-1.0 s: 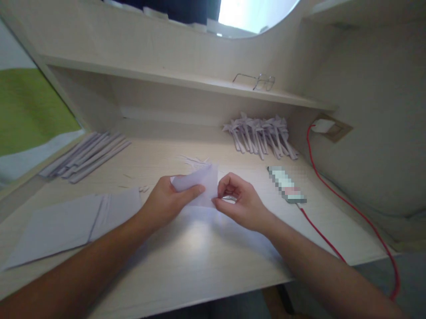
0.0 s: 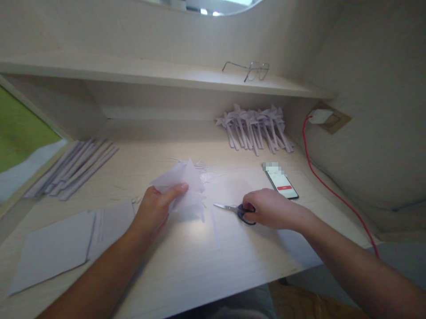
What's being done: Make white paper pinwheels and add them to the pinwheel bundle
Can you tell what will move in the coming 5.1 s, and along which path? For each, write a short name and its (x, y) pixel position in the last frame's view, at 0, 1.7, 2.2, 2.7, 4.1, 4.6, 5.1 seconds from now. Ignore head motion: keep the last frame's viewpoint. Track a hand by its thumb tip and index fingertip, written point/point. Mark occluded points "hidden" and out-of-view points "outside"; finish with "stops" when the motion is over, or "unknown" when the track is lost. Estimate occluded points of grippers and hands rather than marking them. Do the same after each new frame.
white paper square with diagonal slits: (182, 183) (175, 182) (175, 182) hidden (190, 184) (166, 174) (157, 171)
black-handled scissors: (237, 210) (218, 212) (218, 212) (218, 212) (222, 181) (211, 193) (207, 206)
left hand: (190, 186)/(188, 181) (182, 182)/(182, 182) (181, 183)/(182, 183) unknown
right hand: (250, 214)/(250, 214) (211, 228)/(225, 221) (212, 229)/(225, 222) (212, 228)/(227, 223) (205, 190)/(218, 188) (201, 207)/(211, 202) (200, 223)/(210, 218)

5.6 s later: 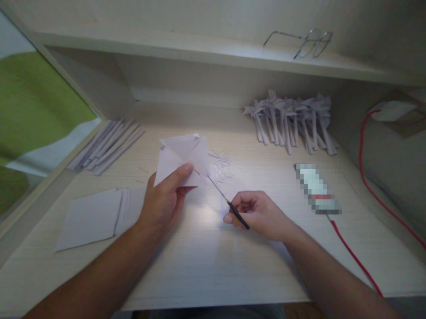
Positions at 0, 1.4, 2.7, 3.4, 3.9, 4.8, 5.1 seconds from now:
white paper square with diagonal slits: (182, 159) (215, 193) (197, 175) (195, 173) (219, 206) (212, 185) (201, 173)
black-handled scissors: (230, 205) (250, 188) (248, 205) (248, 205) (258, 184) (250, 183) (243, 188)
left hand: (195, 164)/(192, 160) (222, 190)/(218, 190) (206, 174)/(203, 168) (206, 173)/(202, 169) (222, 206)/(217, 208) (222, 188)/(219, 186) (208, 175)/(205, 172)
right hand: (222, 222)/(234, 219) (233, 194)/(243, 195) (246, 221)/(253, 219) (249, 220)/(258, 219) (239, 202)/(245, 193) (230, 199)/(238, 195) (232, 206)/(237, 202)

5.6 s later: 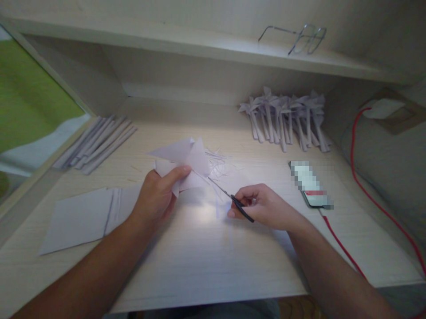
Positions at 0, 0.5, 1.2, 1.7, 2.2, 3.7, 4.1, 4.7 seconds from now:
white paper square with diagonal slits: (184, 162) (186, 164) (186, 164) (174, 156) (138, 139) (204, 151) (235, 140) (229, 150)
black-handled scissors: (233, 198) (232, 198) (233, 199) (245, 183) (248, 184) (253, 183) stops
left hand: (193, 166)/(190, 156) (194, 168)/(191, 159) (194, 167)/(191, 157) (185, 159)/(177, 154) (150, 143)/(142, 136) (207, 158)/(204, 161) (229, 126)/(220, 104) (232, 125)/(234, 133)
right hand: (227, 216)/(234, 215) (228, 216)/(236, 215) (226, 214)/(242, 215) (239, 197)/(249, 197) (253, 188)/(258, 191) (234, 128)/(228, 128) (252, 124)/(249, 131) (261, 118)/(255, 103)

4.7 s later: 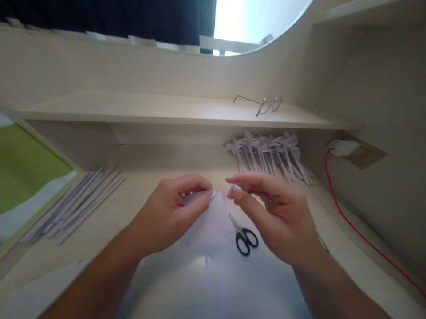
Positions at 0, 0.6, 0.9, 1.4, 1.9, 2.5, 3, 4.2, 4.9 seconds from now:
white paper square with diagonal slits: (210, 222) (204, 242) (202, 248) (196, 260) (204, 249) (211, 242) (217, 235) (216, 242) (213, 230)
left hand: (211, 194)/(214, 201) (219, 202)/(221, 209) (220, 204)/(221, 214) (219, 207)/(220, 219) (215, 201)/(215, 206) (212, 200)/(216, 203) (216, 202)/(219, 201) (221, 204)/(216, 213) (212, 200)/(214, 202)
right hand: (235, 193)/(227, 183) (228, 208)/(223, 208) (229, 210)/(224, 212) (227, 212)/(222, 219) (220, 210)/(220, 211) (225, 203)/(223, 203) (226, 202)/(225, 201) (223, 218)/(231, 203) (215, 206)/(226, 198)

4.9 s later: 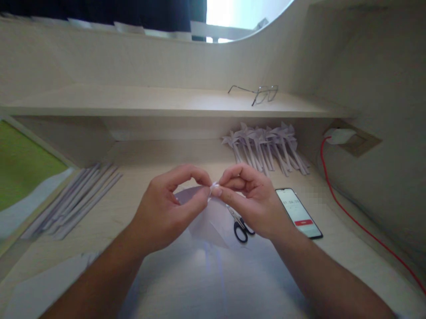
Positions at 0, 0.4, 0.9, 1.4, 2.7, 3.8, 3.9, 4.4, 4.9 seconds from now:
white paper square with diagonal slits: (209, 217) (203, 214) (198, 201) (212, 189) (205, 191) (202, 210) (202, 213) (199, 219) (198, 220)
left hand: (207, 189)/(210, 191) (211, 185)/(212, 186) (209, 185)/(213, 184) (210, 186)/(216, 183) (201, 176)/(207, 170) (211, 190)/(211, 187) (211, 191)/(211, 189) (210, 196)/(212, 190) (211, 197)/(213, 193)
right hand: (210, 194)/(221, 186) (212, 194)/(220, 187) (215, 191)/(222, 185) (214, 191)/(223, 187) (225, 179)/(222, 177) (228, 193)/(218, 189) (227, 195)/(218, 189) (224, 197)/(217, 194) (224, 198)/(217, 194)

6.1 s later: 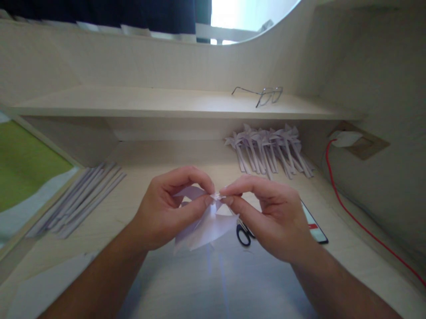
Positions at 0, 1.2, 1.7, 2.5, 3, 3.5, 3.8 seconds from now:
white paper square with diagonal slits: (205, 222) (209, 204) (209, 205) (212, 203) stops
left hand: (214, 196)/(214, 196) (212, 188)/(218, 185) (211, 188)/(217, 185) (211, 191)/(221, 187) (208, 185)/(217, 181) (210, 189)/(219, 183) (210, 189)/(221, 184)
right hand: (229, 200)/(220, 198) (222, 190)/(225, 190) (218, 193)/(226, 191) (221, 189)/(233, 190) (220, 188)/(226, 187) (219, 189)/(222, 192) (220, 189)/(222, 192)

